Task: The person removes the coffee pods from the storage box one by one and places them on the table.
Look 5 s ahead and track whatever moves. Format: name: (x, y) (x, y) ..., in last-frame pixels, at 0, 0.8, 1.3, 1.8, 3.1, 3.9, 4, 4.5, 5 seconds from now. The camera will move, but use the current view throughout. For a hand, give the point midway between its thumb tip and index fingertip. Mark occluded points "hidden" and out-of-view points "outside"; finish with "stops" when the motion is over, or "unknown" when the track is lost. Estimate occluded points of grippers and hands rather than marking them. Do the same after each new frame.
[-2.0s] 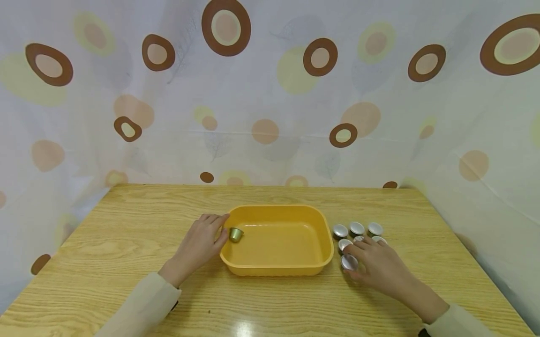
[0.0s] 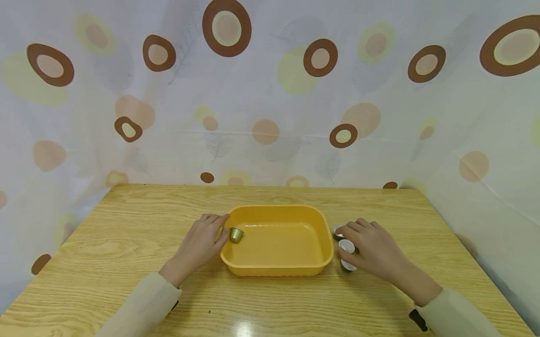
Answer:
right hand: (340, 240) (312, 232) (295, 233) (275, 233) (249, 229) (245, 231) (245, 233) stops

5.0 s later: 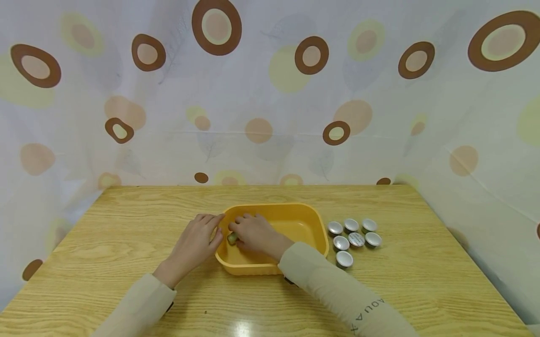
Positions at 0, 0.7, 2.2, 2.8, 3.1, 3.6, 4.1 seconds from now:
gold coffee pod with silver lid: (233, 239) (234, 240) hidden (280, 234) (292, 232) (308, 224) (328, 220)
right hand: (242, 235) (243, 236) (267, 233) (284, 232) (293, 230) (307, 223) (324, 219)

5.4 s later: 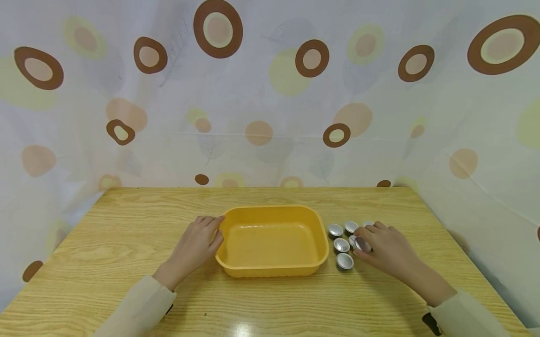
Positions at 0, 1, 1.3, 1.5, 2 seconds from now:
gold coffee pod with silver lid: (363, 245) (364, 257) stops
right hand: (358, 242) (361, 252) stops

